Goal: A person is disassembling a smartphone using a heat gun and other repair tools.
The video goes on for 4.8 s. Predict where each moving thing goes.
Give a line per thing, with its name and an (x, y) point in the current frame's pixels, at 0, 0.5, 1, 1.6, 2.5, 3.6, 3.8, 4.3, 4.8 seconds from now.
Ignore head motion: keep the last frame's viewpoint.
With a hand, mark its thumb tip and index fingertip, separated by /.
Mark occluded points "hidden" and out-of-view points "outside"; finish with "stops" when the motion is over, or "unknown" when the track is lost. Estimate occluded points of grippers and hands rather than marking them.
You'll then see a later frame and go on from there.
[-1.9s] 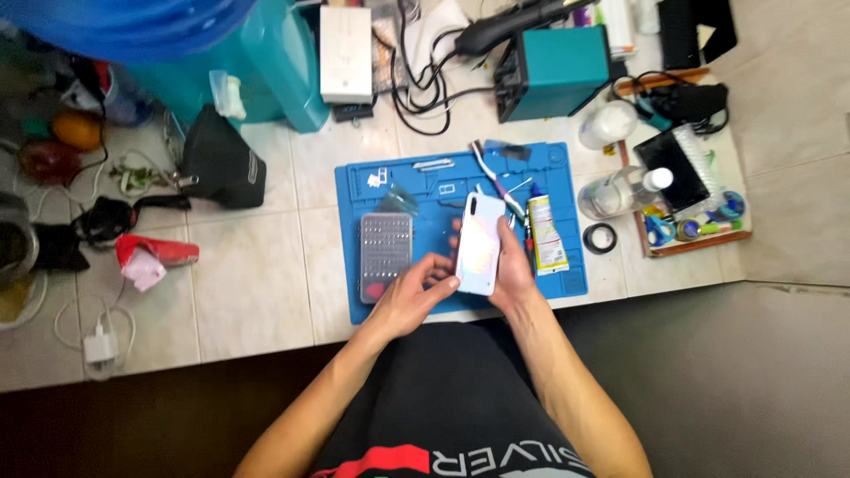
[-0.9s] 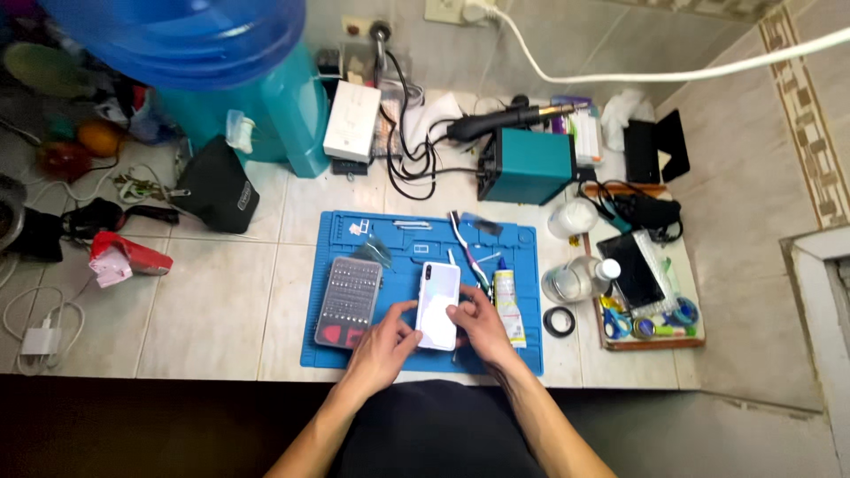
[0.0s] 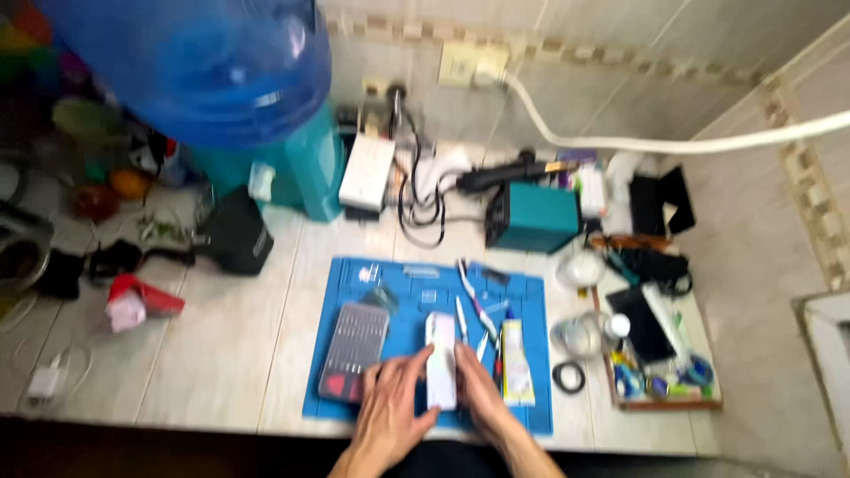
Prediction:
left hand: (436, 406)/(432, 348) (428, 412)/(429, 359) (430, 411)/(428, 365) (427, 388)/(426, 369) (426, 386)/(430, 370) (461, 266)/(459, 268) (462, 252)/(466, 248) (452, 201)/(469, 170) (441, 194)/(459, 183)
right hand: (453, 347)/(442, 337) (456, 351)/(454, 348) (443, 376)/(455, 348) (437, 387)/(457, 356) unknown

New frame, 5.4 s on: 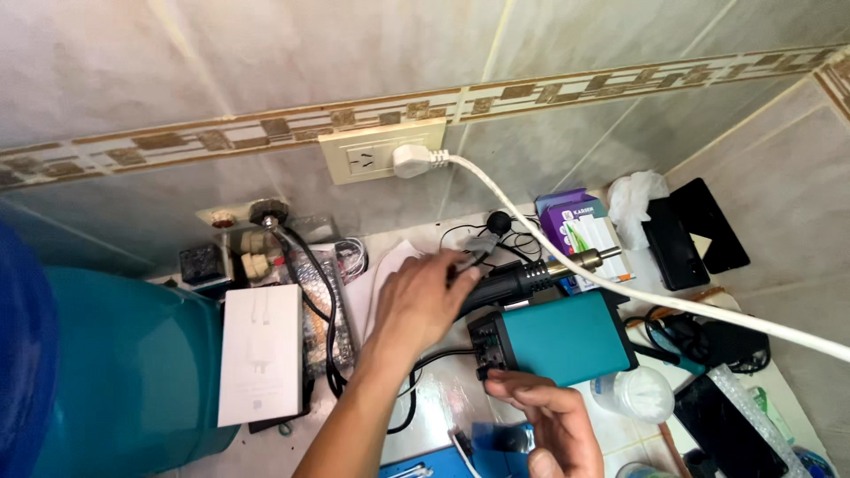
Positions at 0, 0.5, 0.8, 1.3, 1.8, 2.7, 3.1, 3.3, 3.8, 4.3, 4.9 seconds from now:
black power plug with cord: (498, 223) (480, 214) (448, 250) (426, 315) (423, 283) (407, 243) (410, 238) (400, 227) (382, 197) (374, 198) (368, 194)
left hand: (472, 266)/(459, 252) (453, 252)/(443, 258) (417, 324)/(401, 326) (417, 406)/(401, 419) (407, 412)/(400, 385) (395, 368)/(385, 370) (385, 356)/(379, 364) (378, 353)/(371, 358) (368, 320)/(358, 330) (361, 321)/(355, 332) (367, 332)/(363, 334)
right hand: (539, 453)/(521, 396) (530, 446)/(517, 392) (512, 421)/(505, 384) (425, 388)/(431, 369) (428, 344)/(428, 356) (423, 266)/(390, 289) (419, 295)/(413, 296) (407, 309)/(412, 318) (388, 285)/(371, 292) (382, 278)/(366, 299) (404, 270)/(382, 296)

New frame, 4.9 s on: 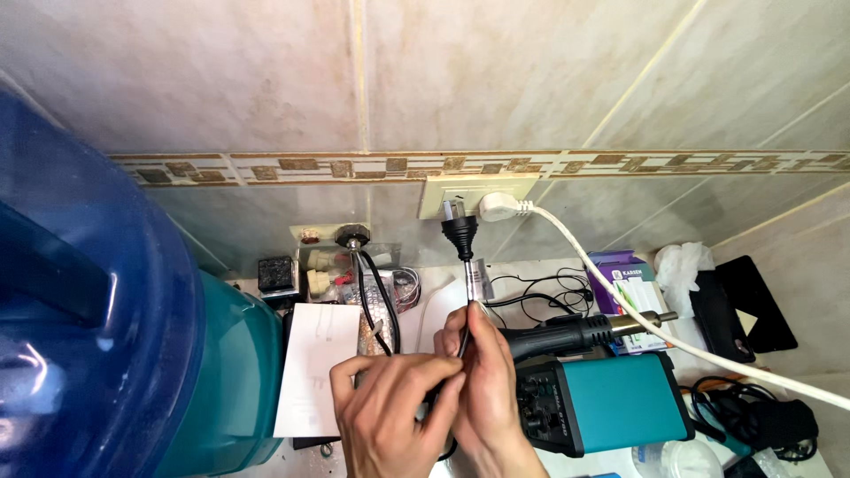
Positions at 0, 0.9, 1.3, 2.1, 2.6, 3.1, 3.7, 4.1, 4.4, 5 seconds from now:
black power plug with cord: (460, 231) (453, 229) (454, 221) (460, 211) stops
left hand: (456, 363)/(451, 363) (444, 381)/(434, 384) (446, 381)/(446, 390) (449, 379)/(454, 393) (454, 430)/(452, 413) outside outside outside unknown
right hand: (476, 306)/(453, 328) (467, 304)/(447, 329) (471, 293)/(448, 325) (476, 277)/(456, 310) (492, 347)/(463, 348) outside outside outside outside outside

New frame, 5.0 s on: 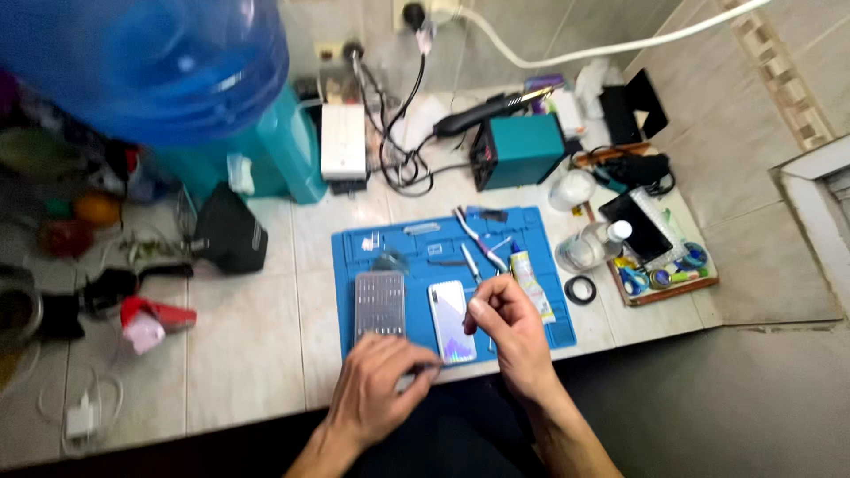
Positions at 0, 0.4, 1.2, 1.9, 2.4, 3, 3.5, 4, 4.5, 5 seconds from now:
teal hot air station: (519, 150) (519, 150) (519, 150) (523, 146) (523, 147) (518, 161) (514, 168) stops
left hand: (438, 367)/(438, 365) (476, 305)/(454, 326) (496, 199)/(489, 197) (507, 173)/(488, 170) (506, 163)/(488, 166) (498, 175)/(482, 178) (495, 184)/(479, 185) (496, 188)/(481, 186) (498, 275)/(493, 279) (483, 296)/(474, 300)
right hand: (477, 300)/(481, 310) (524, 272)/(506, 302) (529, 254)/(532, 265) (512, 253)/(515, 263) (512, 251)/(516, 259) (511, 253)/(514, 259) (511, 253)/(513, 257) (505, 257)/(508, 261) (504, 280)/(512, 288) (486, 290)/(494, 299)

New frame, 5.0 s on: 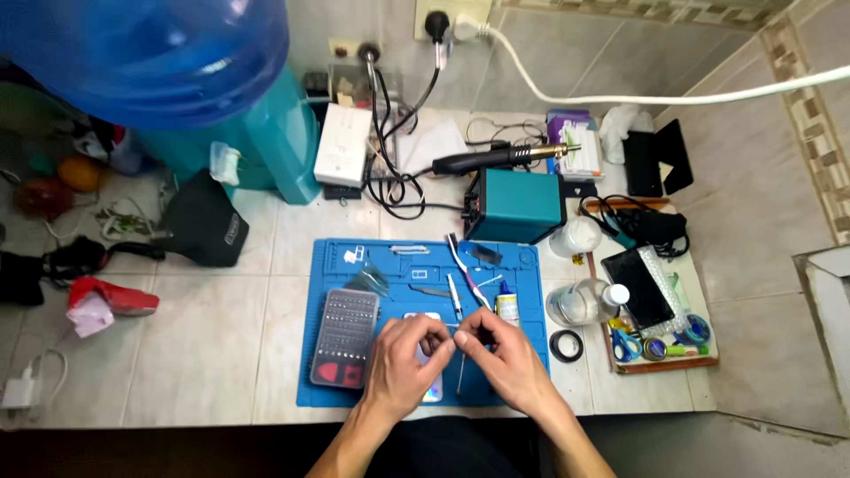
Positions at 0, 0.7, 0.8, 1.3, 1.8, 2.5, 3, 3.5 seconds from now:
left hand: (452, 341)/(441, 343) (431, 396)/(419, 399) (429, 400)/(417, 402) (430, 393)/(421, 396) (422, 393)/(400, 403) (423, 388)/(412, 350) (421, 389)/(410, 348) (426, 400)/(432, 375)
right hand: (456, 334)/(464, 345) (448, 356)/(451, 363) (447, 358)/(450, 364) (445, 355)/(448, 362) (441, 376)/(447, 372) (435, 366)/(449, 357) (425, 365)/(432, 352) (425, 363)/(436, 348)

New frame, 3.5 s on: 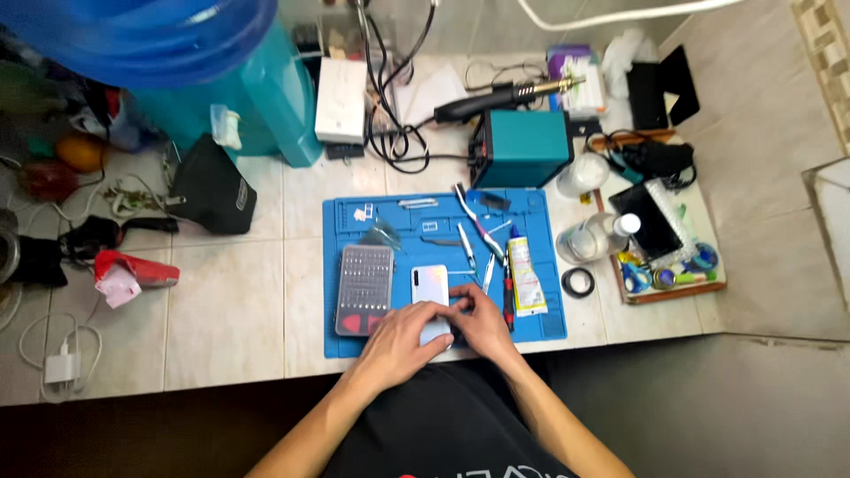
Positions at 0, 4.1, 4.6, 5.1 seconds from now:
black heat gun with metal nozzle: (502, 97) (501, 102) (532, 203) (549, 243)
left hand: (448, 337)/(451, 315) (440, 132)/(442, 101) (458, 223)/(460, 192) (477, 294)/(481, 256)
right hand: (442, 309)/(451, 295) (487, 241)/(490, 255) (493, 256)/(508, 235) (508, 263)/(539, 238)

